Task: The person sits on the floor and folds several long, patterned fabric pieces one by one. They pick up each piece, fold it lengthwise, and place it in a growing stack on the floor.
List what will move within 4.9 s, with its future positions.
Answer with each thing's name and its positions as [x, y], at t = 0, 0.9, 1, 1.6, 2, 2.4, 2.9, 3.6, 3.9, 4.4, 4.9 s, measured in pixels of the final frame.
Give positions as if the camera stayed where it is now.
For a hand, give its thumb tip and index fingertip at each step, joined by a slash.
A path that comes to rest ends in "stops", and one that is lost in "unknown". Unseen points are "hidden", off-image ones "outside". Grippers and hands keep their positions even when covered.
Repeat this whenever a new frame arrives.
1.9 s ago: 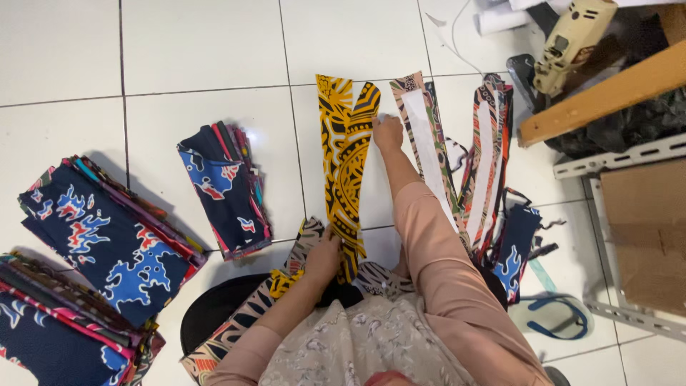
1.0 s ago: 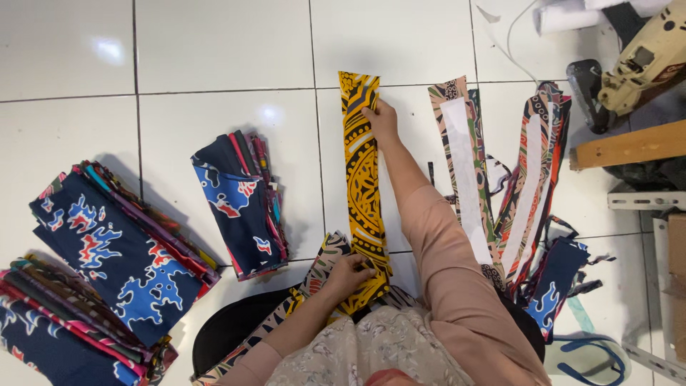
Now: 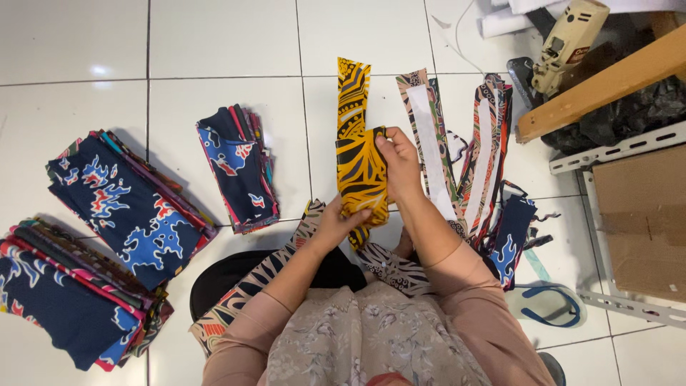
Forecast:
straight yellow patterned strip: [337, 146] [337, 146] [337, 146] [337, 146] [337, 146] hidden hidden [284, 113] hidden hidden hidden
curved yellow patterned strip: [353, 123] [353, 123] [353, 123] [353, 123] [353, 123] [353, 123] [353, 123] [281, 61] [280, 72] stops
short yellow patterned fabric piece: [361, 179] [338, 194] [341, 197] [372, 196] [360, 174] [355, 175] [349, 160] [287, 133] stops
small navy-topped fabric stack: [237, 168] [237, 168] [237, 168] [237, 168] [198, 171] [195, 156] stops
straight beige strip with white backing: [428, 148] [428, 148] [428, 148] [428, 148] [428, 148] [428, 148] [428, 148] [428, 148] [428, 148] [437, 151] [387, 172]
left hand: [368, 213]/[363, 194] [318, 182]/[322, 181] [328, 187]/[329, 187] [323, 213]/[315, 198] [251, 191]/[239, 169] [352, 219]/[354, 181] [345, 191]/[335, 182] [319, 278]/[300, 265] [316, 272]/[298, 271] [383, 249]/[380, 238] [377, 195]/[373, 190]
right hand: [380, 138]/[377, 135] [359, 176]/[358, 166] [363, 175]/[362, 172] [390, 169]/[381, 166] [378, 164]/[371, 159] [377, 160]/[371, 154] [357, 125]/[364, 113] [273, 134]/[284, 106] [337, 133]/[345, 125] [438, 188]/[439, 186] [420, 177]/[428, 178]

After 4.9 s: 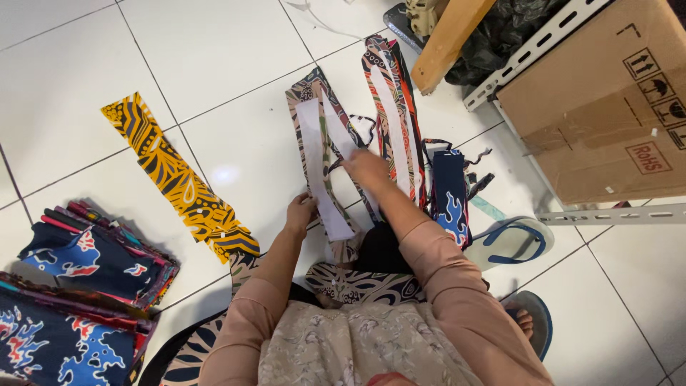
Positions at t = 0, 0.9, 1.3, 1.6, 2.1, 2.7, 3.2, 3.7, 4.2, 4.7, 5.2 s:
straight beige strip with white backing: [317, 172] [299, 162] [302, 162] [302, 162] [302, 162] [302, 162] [302, 162] [311, 164] [290, 156] [280, 173] [248, 235]
curved beige-orange strip with white backing: [393, 127] [397, 125] [349, 165] [315, 159] [305, 171] [299, 167] [316, 167] [365, 120] [451, 109] [314, 152] [253, 284]
left hand: [315, 197]/[312, 193] [322, 208]/[314, 195] [346, 209]/[347, 204] [309, 236]/[308, 233] [308, 240]/[304, 234] [304, 247]/[291, 222] [305, 234]/[303, 226] [323, 192]/[318, 166] [296, 186]/[291, 159] [285, 190]/[265, 151] [242, 273]/[258, 235]
right hand: [346, 167]/[356, 164] [401, 166]/[409, 156] [347, 163]/[345, 160] [319, 99]/[315, 95] [310, 129]/[319, 111] [304, 136]/[312, 125] [329, 112]/[332, 111] [394, 96]/[398, 100] [511, 99]/[508, 107] [306, 172]/[314, 168] [297, 270]/[298, 261]

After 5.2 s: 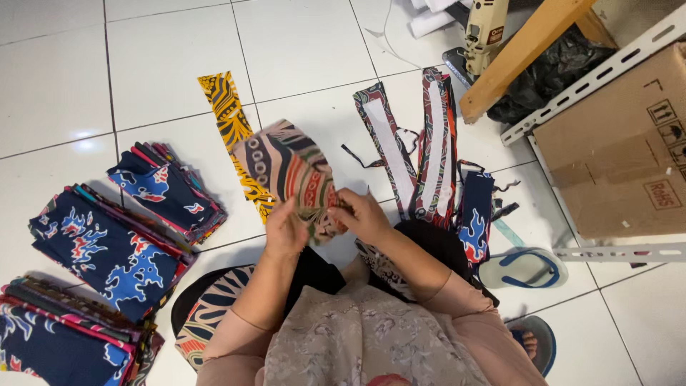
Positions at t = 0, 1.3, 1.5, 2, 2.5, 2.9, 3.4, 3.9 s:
straight beige strip with white backing: [295, 177] [308, 232] [316, 236] [314, 219] [320, 197] [299, 157] [302, 176] [302, 176]
curved beige-orange strip with white backing: [305, 184] [325, 234] [331, 237] [324, 231] [305, 199] [293, 116] [303, 155] [306, 160]
beige leaf-print piece with orange accents: [220, 295] [220, 295] [220, 295] [220, 295] [220, 295] [220, 295] [248, 274] [251, 271]
left hand: [291, 192]/[305, 171] [289, 222]/[298, 211] [303, 221]/[309, 211] [308, 226]/[317, 216] [296, 201]/[301, 181] [247, 97]/[216, 74] [205, 317]/[182, 307] [203, 334]/[189, 340]
right hand: [329, 211]/[330, 206] [339, 243]/[337, 239] [337, 242]/[338, 239] [341, 238]/[345, 238] [336, 240]/[336, 206] [320, 178]/[319, 175] [341, 185]/[347, 181] [335, 211]/[343, 205]

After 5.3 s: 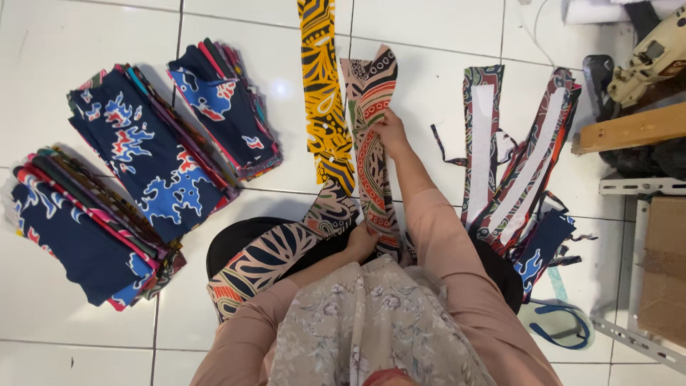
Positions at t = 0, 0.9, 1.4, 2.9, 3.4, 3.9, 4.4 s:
curved beige-orange strip with white backing: [372, 150] [386, 159] stops
beige leaf-print piece with orange accents: [277, 249] [284, 233] [300, 227] [280, 259] [277, 260] [285, 257] [283, 285]
beige and black leaf-print piece: [484, 329] [484, 329] [484, 329] [484, 329] [484, 329] [484, 329] [453, 292]
left hand: [379, 233]/[373, 222] [213, 291]/[202, 287] [220, 298]/[210, 295] [358, 250]/[358, 246] [357, 241]/[358, 242] [396, 277]/[399, 261] [278, 310]/[276, 310]
right hand: [370, 125]/[370, 104] [350, 193]/[355, 192] [377, 190]/[377, 189] [374, 245]/[375, 243] [373, 256]/[376, 253] [401, 261]/[402, 252] [431, 256]/[441, 248]

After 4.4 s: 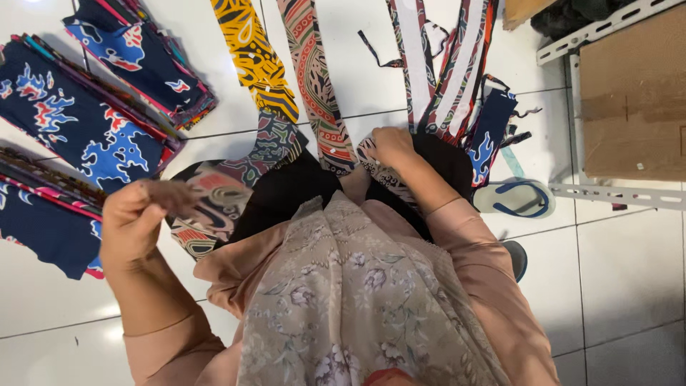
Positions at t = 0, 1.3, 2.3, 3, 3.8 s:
beige leaf-print piece with orange accents: [209, 209] [205, 217] [205, 224] stops
beige and black leaf-print piece: [391, 180] [379, 174] [372, 191] [373, 194] [375, 199]
left hand: [164, 208]/[172, 214] [317, 156]/[319, 169] [312, 156]/[317, 156] [322, 162]/[321, 161] [325, 162]/[330, 163]
right hand: [366, 154]/[375, 144] [364, 140]/[363, 133] [341, 152]/[335, 144] [342, 158]/[339, 154] [338, 168]/[337, 163]

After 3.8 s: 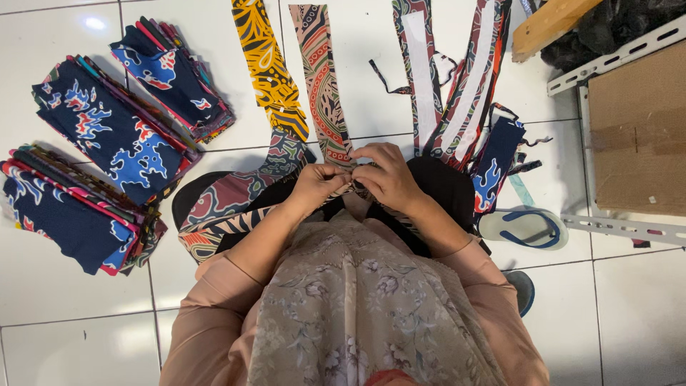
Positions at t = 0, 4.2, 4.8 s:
beige leaf-print piece with orange accents: [238, 225] [387, 157] [360, 147]
beige and black leaf-print piece: [391, 212] [396, 117] [362, 143]
left hand: [347, 177]/[352, 178] [369, 175]/[385, 157] [353, 180]/[352, 175]
right hand: [358, 180]/[357, 175] outside [371, 115]/[363, 107]

